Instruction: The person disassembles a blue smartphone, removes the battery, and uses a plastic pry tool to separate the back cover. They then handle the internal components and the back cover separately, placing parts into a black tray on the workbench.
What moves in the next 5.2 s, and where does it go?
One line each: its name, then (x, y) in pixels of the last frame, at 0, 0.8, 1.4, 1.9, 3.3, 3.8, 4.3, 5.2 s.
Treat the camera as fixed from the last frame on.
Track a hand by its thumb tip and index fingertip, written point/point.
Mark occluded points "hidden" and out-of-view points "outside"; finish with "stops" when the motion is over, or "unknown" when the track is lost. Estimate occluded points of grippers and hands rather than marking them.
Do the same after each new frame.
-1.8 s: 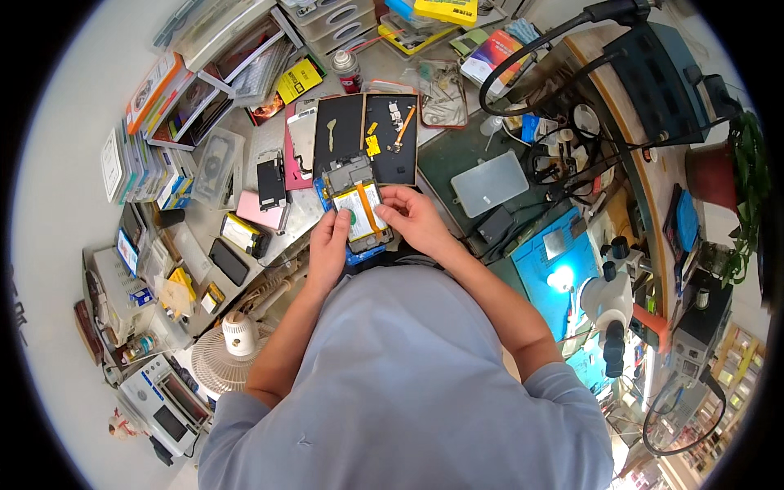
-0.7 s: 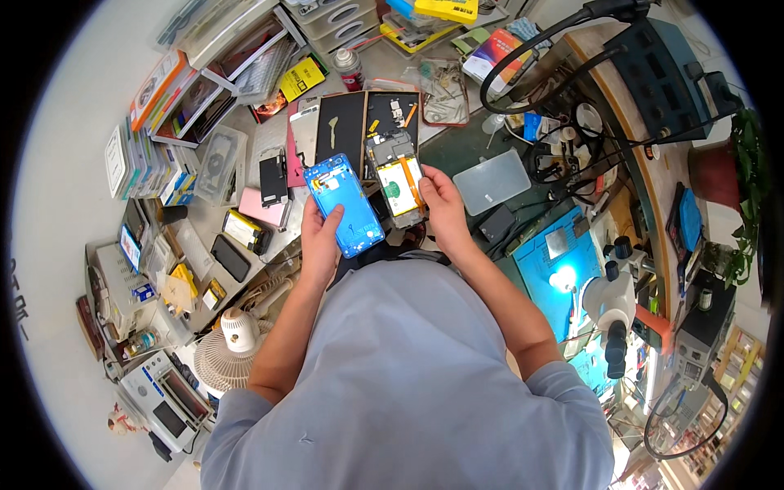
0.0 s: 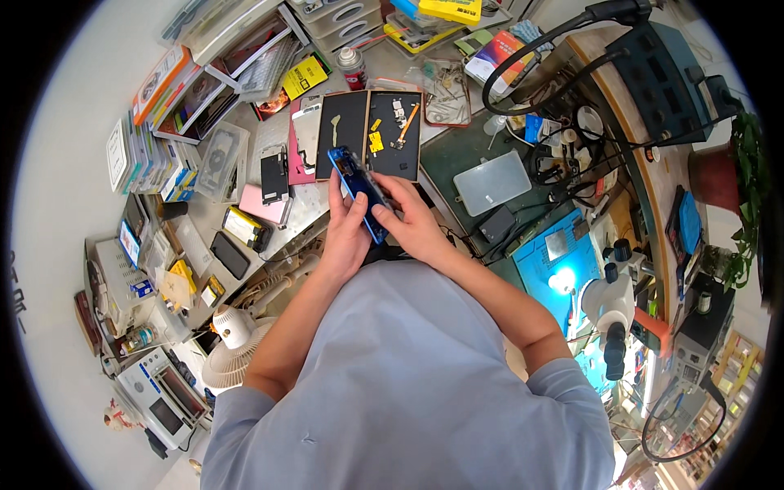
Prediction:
blue phone back cover: (355, 196) (351, 206) (350, 207) (347, 203) (352, 209) (359, 214) (357, 224) (336, 237)
phone chassis with screen: (365, 194) (360, 199) (361, 199) (352, 195) (358, 203) (363, 212) (360, 222) (371, 223)
left hand: (362, 197)/(339, 169) (367, 219)/(353, 177) (348, 205)/(346, 183) (354, 200)/(355, 185) (369, 210)/(342, 176) (372, 215)/(345, 184) (367, 226)/(342, 198) (341, 234)/(339, 229)
right hand: (379, 211)/(376, 176) (373, 233)/(370, 191) (374, 234)/(368, 192) (384, 210)/(384, 178) (375, 238)/(368, 190) (370, 241)/(366, 199) (367, 250)/(360, 207) (380, 228)/(372, 220)

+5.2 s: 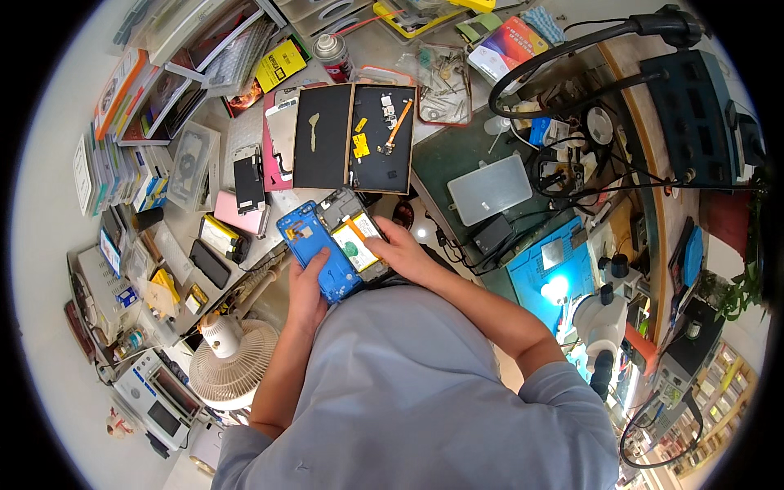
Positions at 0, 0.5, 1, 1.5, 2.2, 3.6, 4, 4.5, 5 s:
blue phone back cover: (318, 251) (309, 255) (305, 249) (309, 245) (290, 253) (261, 232) (265, 231) (326, 206) (326, 207)
phone chassis with screen: (355, 235) (342, 243) (340, 241) (379, 209) (390, 201) (401, 200) (400, 202) (384, 138) (380, 136)
white phone battery with yellow edges: (359, 241) (344, 251) (343, 250) (382, 218) (393, 209) (403, 208) (403, 209) (383, 145) (379, 143)
left hand: (323, 250)/(321, 240) (326, 249)/(329, 239) (330, 250)/(329, 237) (257, 244)/(315, 214) (288, 236)/(316, 226) (273, 206)/(304, 193) (279, 205)/(312, 194) (312, 205)/(314, 187) (310, 212)/(306, 189)
right hand: (365, 242)/(357, 231) (354, 252)/(346, 233) (358, 243)/(355, 227) (399, 207)/(389, 188) (412, 198)/(404, 179) (425, 199)/(414, 182) (425, 201)/(414, 183) (394, 146)/(406, 128) (394, 145)/(404, 123)

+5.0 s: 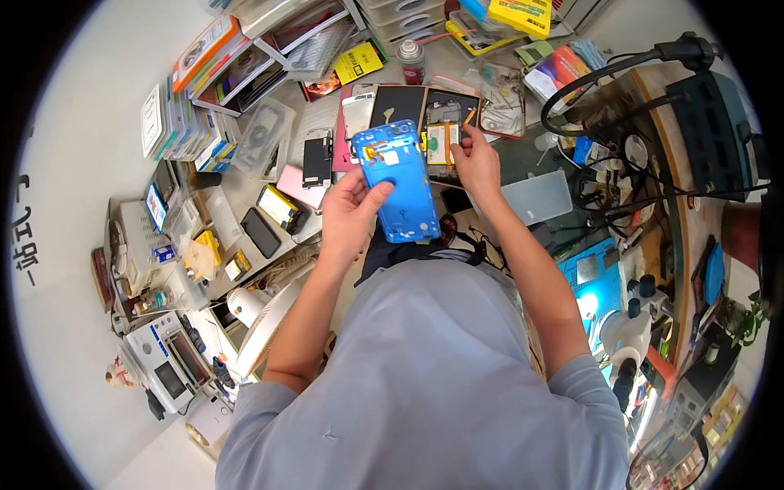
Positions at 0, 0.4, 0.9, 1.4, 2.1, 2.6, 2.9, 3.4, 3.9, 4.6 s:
blue phone back cover: (398, 181) (359, 188) (380, 188) (394, 189) (387, 193) (393, 193) (426, 149) (444, 140) stops
phone chassis with screen: (443, 137) (460, 139) (456, 151) (448, 168) (429, 179) (446, 176) (473, 175) (502, 201) (511, 334) (560, 423)
white phone battery with yellow edges: (442, 143) (460, 147) (456, 160) (449, 177) (431, 186) (447, 183) (472, 183) (499, 209) (507, 337) (555, 425)
left hand: (383, 183)/(381, 165) (347, 179)/(351, 170) (381, 189)/(361, 159) (397, 183)/(394, 157) (395, 190)/(400, 173) (397, 188)/(397, 173) (424, 151)/(417, 132) (479, 169)/(510, 190) (516, 304)/(534, 328) (575, 413)/(571, 421)
right hand: (456, 146)/(466, 129) (476, 151)/(480, 134) (475, 162)/(474, 143) (468, 171)/(458, 155) (452, 187)/(448, 169) (467, 184)/(463, 169) (494, 188)/(490, 171) (519, 222)/(520, 203) (514, 352)/(521, 349) (561, 444)/(552, 429)

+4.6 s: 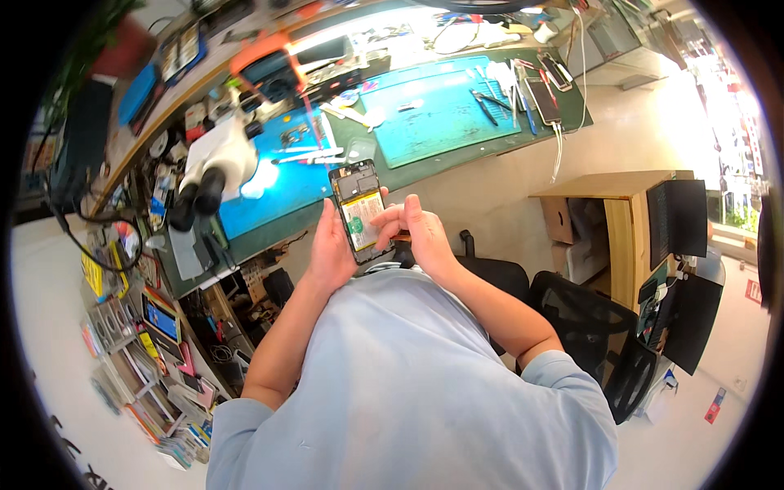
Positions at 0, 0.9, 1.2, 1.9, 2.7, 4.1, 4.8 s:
phone chassis with screen: (361, 212) (427, 151) (428, 146) (428, 143) stops
white phone battery with yellow edges: (364, 220) (428, 156) (431, 149) (431, 148) (426, 139) (469, 140) (394, 223)
left hand: (329, 198)/(372, 186) (414, 132)/(442, 141) (414, 123)/(446, 137) (420, 123)/(440, 140) (409, 116)/(427, 141) (420, 140)/(404, 135) (381, 214)/(382, 207)
right hand: (406, 200)/(377, 221) (423, 161)/(424, 162) (425, 151)/(424, 152) (439, 127)/(435, 148) (428, 133)/(439, 151) (483, 132)/(474, 129) (406, 222)/(390, 213)

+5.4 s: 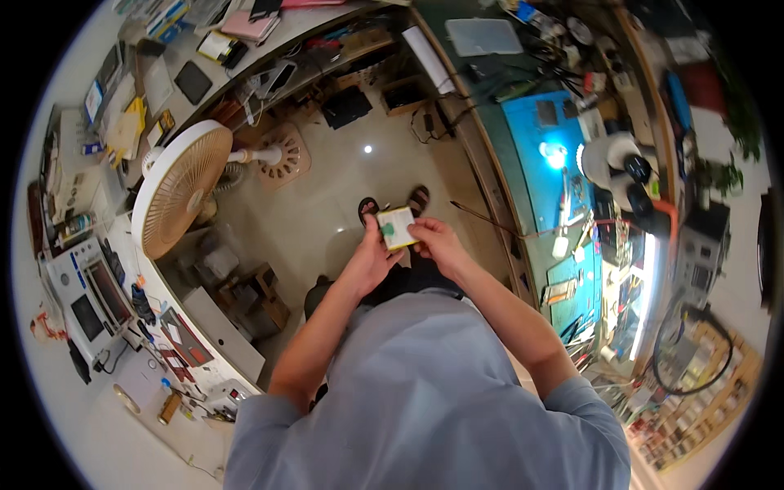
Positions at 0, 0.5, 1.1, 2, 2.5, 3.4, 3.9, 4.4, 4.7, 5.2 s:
blue phone back cover: outside outside outside outside (374, 9) (328, 29) (330, 30) (346, 21) (370, 4) outside
left hand: (370, 219)/(395, 224) (336, 302)/(343, 301) (317, 201)/(329, 203) (363, 11)/outside (356, 17)/(353, 15) (316, 38)/(315, 37) (318, 37)/(316, 35) (334, 25)/(330, 23) (357, 5)/(351, 1) outside
right hand: (413, 226)/(410, 222) (460, 155)/(457, 152) (374, 144)/(368, 147) outside (393, 21)/(394, 19) outside outside outside (424, 1)/outside (453, 108)/(455, 105)

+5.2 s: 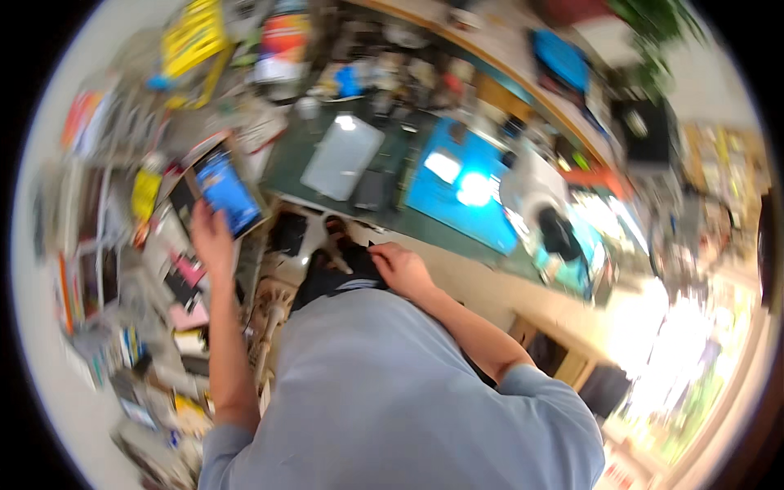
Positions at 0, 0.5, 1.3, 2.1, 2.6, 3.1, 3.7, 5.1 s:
blue phone back cover: (227, 190) (229, 192) (229, 192) (229, 192) (229, 192) (229, 192) (225, 182) (218, 280)
phone chassis with screen: hidden (553, 266) (490, 286) (328, 251) (326, 256) (319, 260) (321, 238) (266, 231)
left hand: (218, 212)/(204, 200) (225, 227)/(204, 210) (408, 258)/(412, 236) (283, 246)/(287, 221) (284, 248)/(285, 224) (280, 239)/(281, 226) (258, 195)/(214, 179) (212, 283)/(216, 267)
right hand: (376, 259)/(375, 250) (539, 275)/(550, 281) (518, 305)/(488, 298) (381, 276)/(369, 253) (381, 273)/(368, 248) (369, 276)/(354, 254) (357, 259)/(353, 236) (297, 242)/(290, 224)

